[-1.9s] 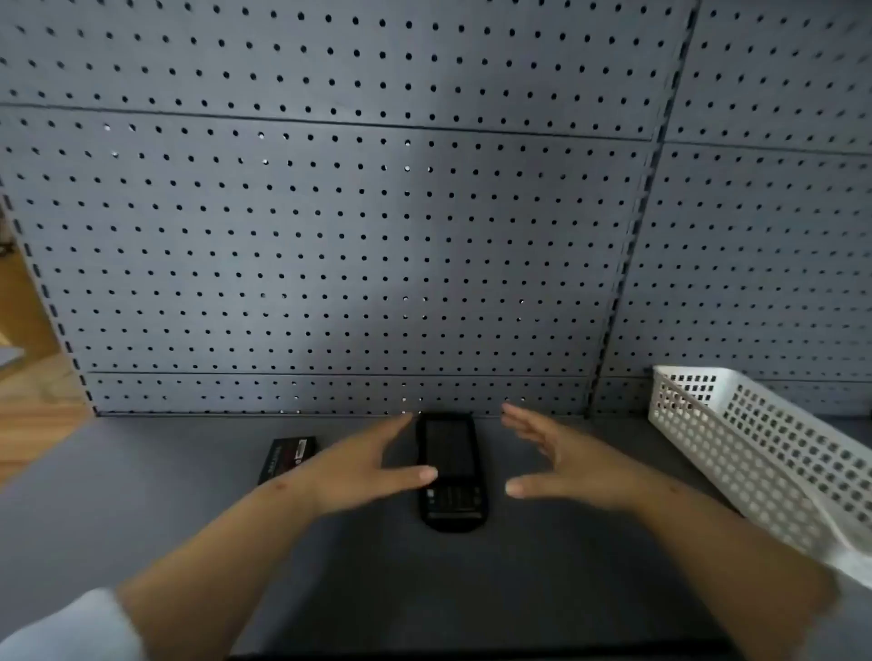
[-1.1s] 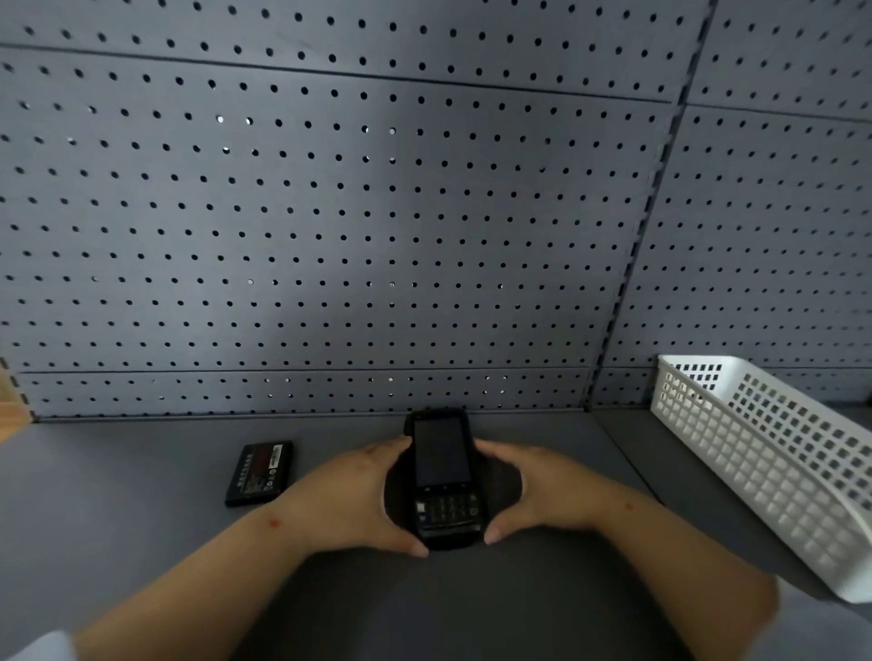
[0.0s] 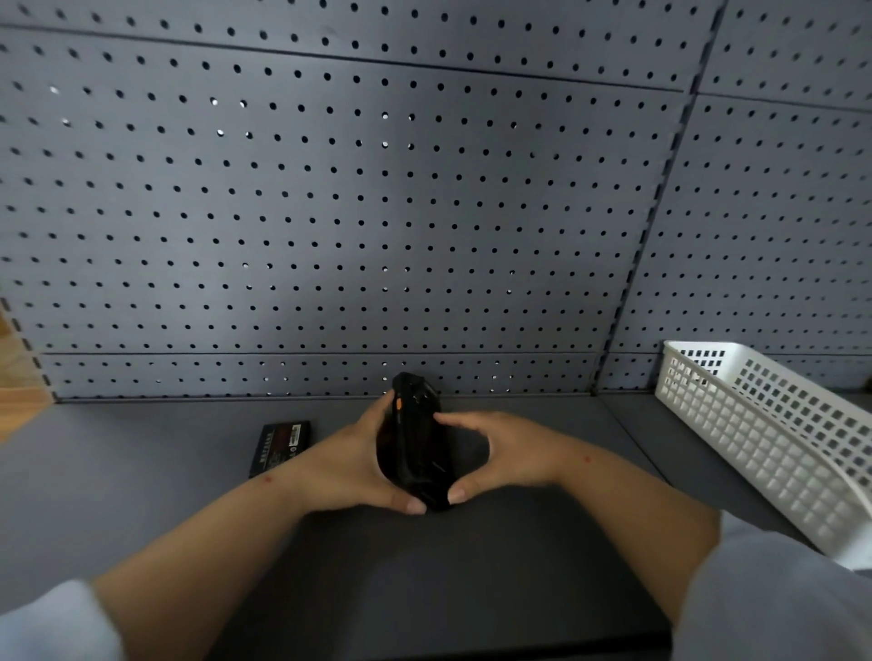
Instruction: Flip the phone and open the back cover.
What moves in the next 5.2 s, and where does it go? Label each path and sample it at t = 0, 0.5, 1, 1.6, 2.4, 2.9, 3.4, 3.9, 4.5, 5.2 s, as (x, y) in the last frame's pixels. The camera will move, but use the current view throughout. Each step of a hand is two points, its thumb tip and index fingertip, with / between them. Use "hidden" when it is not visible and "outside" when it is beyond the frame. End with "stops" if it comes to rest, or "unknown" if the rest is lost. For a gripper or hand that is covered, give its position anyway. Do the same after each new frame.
black handheld phone: (421, 443) (433, 455) stops
left hand: (424, 513)/(408, 385) (425, 529)/(401, 407) (425, 524)/(403, 408) (424, 523)/(403, 408) (423, 462)/(409, 411) (405, 418)/(412, 392) (408, 413)/(416, 399) (413, 408)/(421, 389) (411, 404)/(415, 393) (416, 402)/(414, 394)
right hand: (445, 494)/(431, 407) (463, 498)/(454, 416) (456, 412)/(451, 396) (455, 406)/(469, 418) (457, 501)/(461, 414) (465, 512)/(463, 417) stops

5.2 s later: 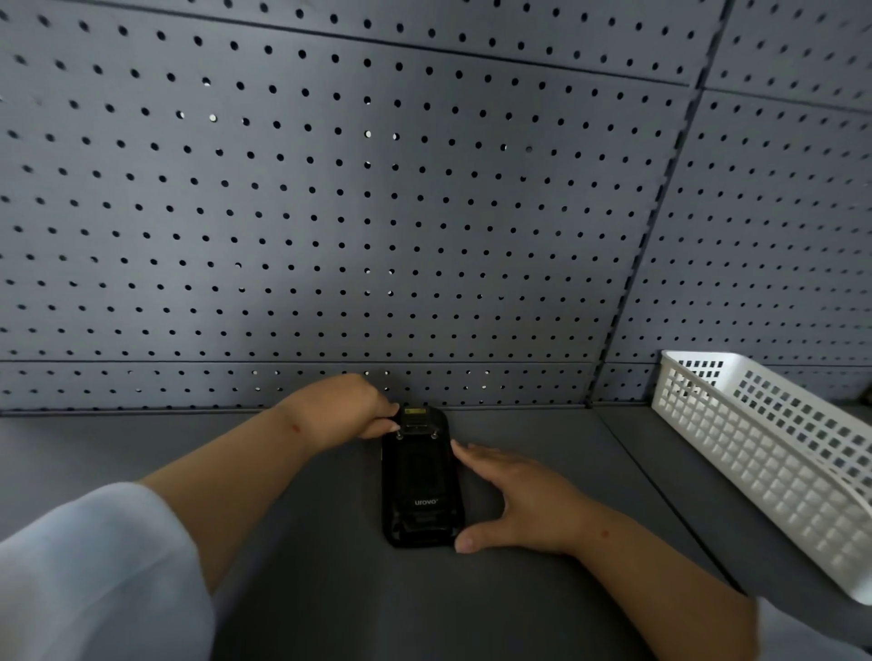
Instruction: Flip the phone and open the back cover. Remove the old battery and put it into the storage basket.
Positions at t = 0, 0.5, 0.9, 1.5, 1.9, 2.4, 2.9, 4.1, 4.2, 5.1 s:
black phone back cover: (422, 474) (422, 474) (422, 474) (423, 471) (467, 437) (598, 487) stops
left hand: (399, 416)/(398, 406) (428, 463)/(396, 407) (425, 576)/(387, 422) (424, 559)/(390, 420) (424, 558)/(388, 420) (429, 556)/(387, 423) (425, 562)/(388, 423) (419, 562)/(391, 423) (419, 563)/(391, 424) (420, 549)/(389, 426)
right hand: (454, 550)/(447, 433) (451, 516)/(447, 435) (436, 442)/(417, 424) (412, 422)/(422, 430) (466, 398)/(465, 390) (576, 449)/(574, 446) (565, 443)/(569, 433) (434, 485)/(443, 450) (432, 479)/(443, 450) (387, 470)/(444, 440)

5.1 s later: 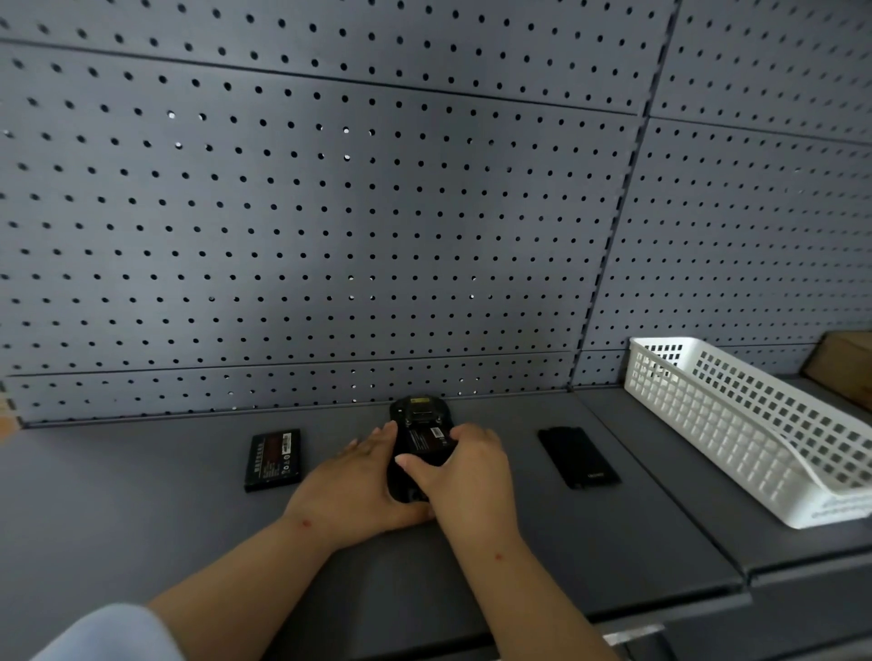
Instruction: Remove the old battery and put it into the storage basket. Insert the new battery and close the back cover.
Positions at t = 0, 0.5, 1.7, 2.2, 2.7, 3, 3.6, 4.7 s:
black labeled battery: (428, 442) (438, 443) (711, 367) (779, 381) (750, 420) (749, 428) (752, 437) hidden
left hand: (439, 509)/(399, 414) (449, 518)/(399, 410) (610, 460)/(546, 377) (652, 451)/(601, 376) (657, 436)/(593, 371) (650, 433)/(593, 368) (616, 432)/(560, 365) (394, 496)/(331, 414)
right hand: (403, 449)/(449, 422) (428, 440)/(458, 421) (724, 386)/(741, 359) (795, 388)/(812, 372) (752, 414)/(766, 409) (749, 433)/(756, 427) (752, 405)/(774, 387) (453, 460)/(466, 380)

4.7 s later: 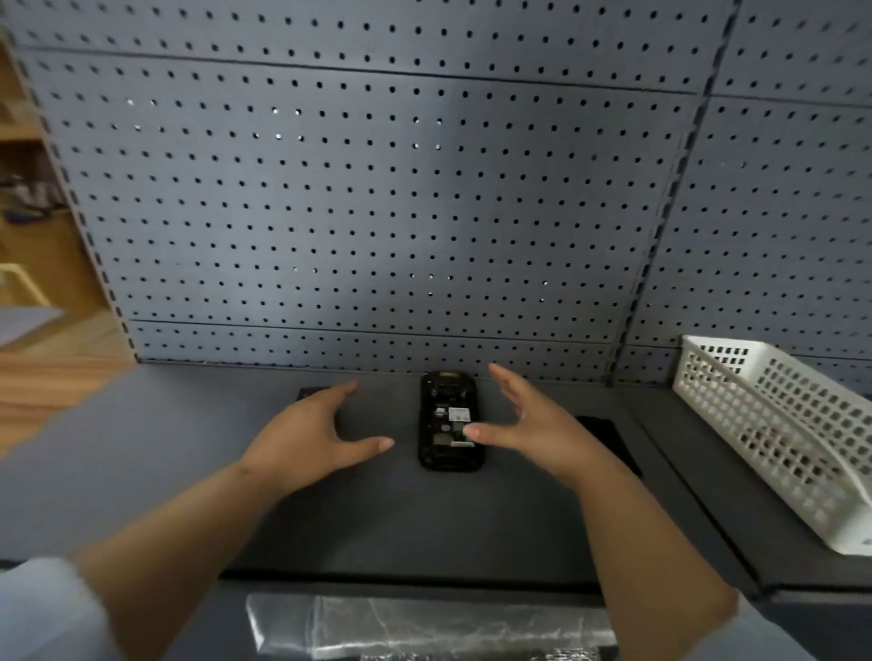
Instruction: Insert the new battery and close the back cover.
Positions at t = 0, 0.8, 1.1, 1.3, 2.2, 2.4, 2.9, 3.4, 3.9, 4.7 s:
black labeled battery: (313, 395) (314, 408) (322, 406) (354, 399) (453, 412) stops
left hand: (397, 443)/(361, 374) (340, 417)/(299, 415) (342, 412)/(308, 414) (371, 402)/(340, 410) (457, 397)/(440, 421) (440, 405)/(444, 410) (429, 415)/(436, 404) (430, 412)/(436, 398) (427, 413)/(433, 400) (429, 420)/(437, 400)
right hand: (460, 425)/(487, 357) (445, 430)/(477, 368) (448, 431)/(482, 369) (448, 433)/(482, 369) (464, 421)/(463, 394) stops

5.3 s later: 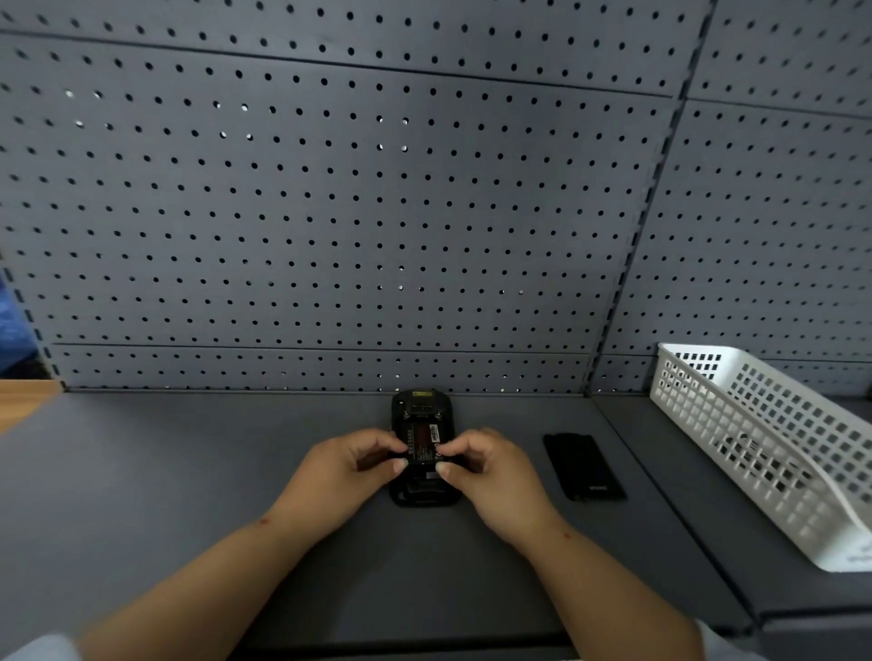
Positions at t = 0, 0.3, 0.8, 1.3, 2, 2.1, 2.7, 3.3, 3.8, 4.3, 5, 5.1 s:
black phone back cover: (583, 466) (583, 466) (583, 466) (583, 465) (459, 413) (439, 418) (427, 438) (427, 446) stops
left hand: (400, 466)/(409, 453) (402, 458)/(410, 462) (415, 451)/(402, 460) (413, 511)/(396, 416) (417, 521)/(397, 418) (415, 517)/(398, 416) (418, 517)/(399, 416) (416, 510)/(412, 407) (414, 513)/(418, 418) (414, 519)/(419, 421) (415, 513)/(418, 418) (422, 521)/(419, 417)
right hand: (437, 464)/(429, 456) (436, 444)/(432, 463) (442, 435)/(431, 459) (584, 496)/(570, 423) (457, 385)/(455, 375) (433, 390)/(436, 381) (421, 408)/(427, 400) (417, 420)/(422, 410) (421, 427)/(430, 385) (433, 436)/(435, 397) (429, 442)/(439, 407) (427, 444)/(439, 407)

